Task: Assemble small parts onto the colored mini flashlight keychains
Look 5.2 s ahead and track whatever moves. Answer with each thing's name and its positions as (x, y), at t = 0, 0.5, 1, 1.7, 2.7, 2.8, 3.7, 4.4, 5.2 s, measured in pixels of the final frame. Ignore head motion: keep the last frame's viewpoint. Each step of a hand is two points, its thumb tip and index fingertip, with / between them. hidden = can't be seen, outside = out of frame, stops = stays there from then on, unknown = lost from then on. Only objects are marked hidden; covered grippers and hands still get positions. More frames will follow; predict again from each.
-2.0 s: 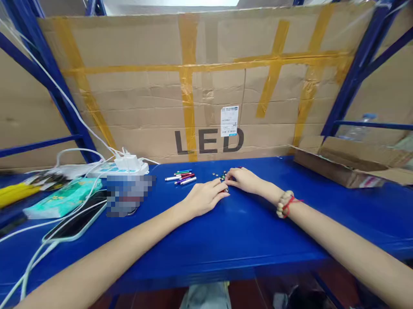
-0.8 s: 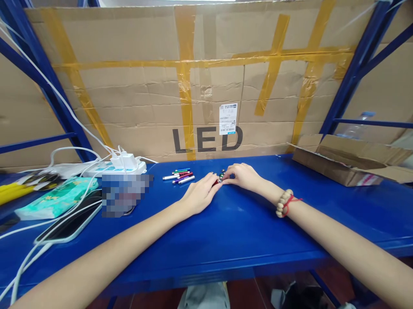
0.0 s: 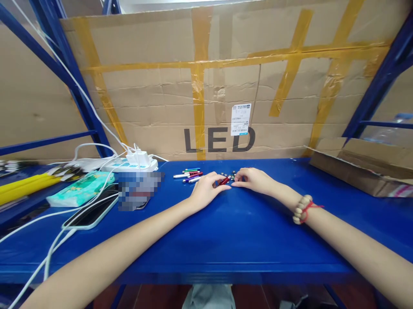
left hand: (229, 187)/(227, 182) (223, 181)/(223, 178) (229, 182)/(227, 183) (228, 182)/(224, 186) (227, 180)/(223, 185) (227, 181)/(223, 185) (223, 178)/(225, 181) stops
right hand: (231, 184)/(237, 184) (234, 182)/(237, 183) (234, 182)/(238, 184) (231, 181)/(233, 183) (232, 179)/(236, 184) (232, 179)/(236, 185) (236, 187)/(234, 185) (237, 182)/(234, 184) (227, 177)/(222, 177)

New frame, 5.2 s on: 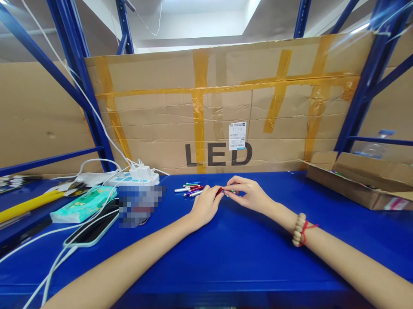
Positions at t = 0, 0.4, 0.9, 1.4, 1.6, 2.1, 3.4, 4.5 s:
right hand: (227, 191)/(222, 191) (229, 186)/(228, 185) (230, 199)/(226, 197) (230, 198)/(227, 196) (230, 197)/(228, 196) (231, 199)/(229, 198) (226, 188)/(223, 187) (227, 199)/(229, 199)

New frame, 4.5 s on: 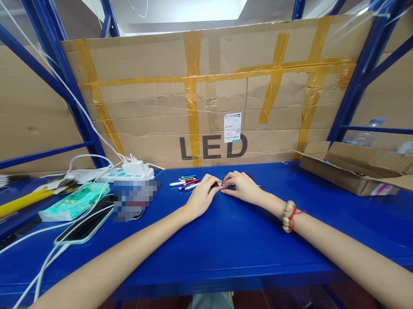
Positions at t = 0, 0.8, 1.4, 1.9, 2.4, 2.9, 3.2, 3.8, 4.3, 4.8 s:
right hand: (222, 191)/(224, 191) (221, 180)/(221, 180) (221, 184)/(217, 186) (228, 174)/(225, 178) (238, 174)/(235, 173) (239, 179)/(234, 180) stops

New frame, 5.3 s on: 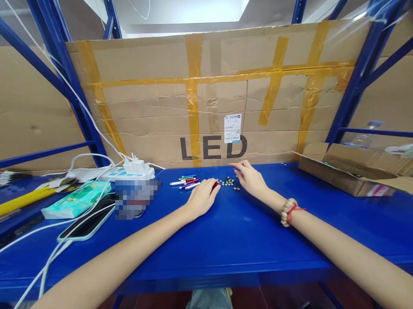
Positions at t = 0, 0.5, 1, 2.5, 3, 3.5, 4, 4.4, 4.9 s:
right hand: (237, 170)/(230, 165) (237, 171)/(232, 169) (236, 172)/(231, 169) (220, 181)/(218, 181) (221, 185)/(223, 187) (217, 184)/(222, 188) (219, 180)/(222, 188) (220, 182)/(220, 183) (220, 188)/(227, 192)

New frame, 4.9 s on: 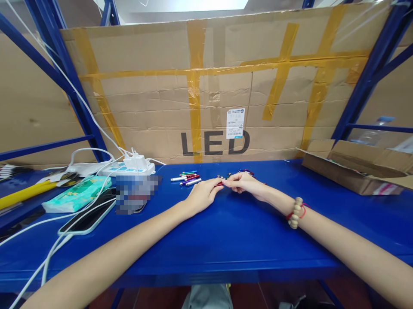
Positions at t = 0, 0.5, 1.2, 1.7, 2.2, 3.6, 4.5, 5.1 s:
left hand: (221, 186)/(228, 184) (217, 182)/(220, 180) (219, 182)/(222, 181) (221, 188)/(222, 188) (219, 186)/(224, 184) (220, 188)/(223, 191) (222, 187)/(227, 184) (218, 182)/(221, 181)
right hand: (221, 184)/(229, 189) (219, 178)/(223, 181) (223, 180)/(225, 178) (225, 184)/(226, 186) (222, 183)/(225, 186) (223, 186)/(225, 189) (222, 183)/(228, 188) (221, 181)/(220, 178)

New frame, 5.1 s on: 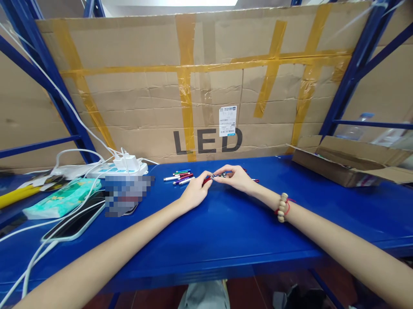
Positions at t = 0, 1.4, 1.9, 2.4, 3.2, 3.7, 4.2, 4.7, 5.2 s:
red metallic mini flashlight barrel: (206, 179) (211, 185) (212, 186) (211, 182) (211, 184) (213, 185) (212, 183) (212, 181) (209, 179)
left hand: (211, 180)/(214, 179) (214, 188)/(219, 188) (213, 188)/(215, 190) (212, 184)/(213, 181) (216, 186)/(218, 189) (215, 187)/(218, 190) (213, 185)/(220, 184) (212, 183)/(219, 180) (211, 182)/(215, 180)
right hand: (214, 179)/(213, 176) (214, 185)/(219, 187) (215, 185)/(219, 187) (213, 179)/(216, 182) (216, 185)/(218, 182) (216, 185)/(219, 185) (214, 183)/(219, 184) (213, 181)/(218, 184) (213, 178)/(214, 179)

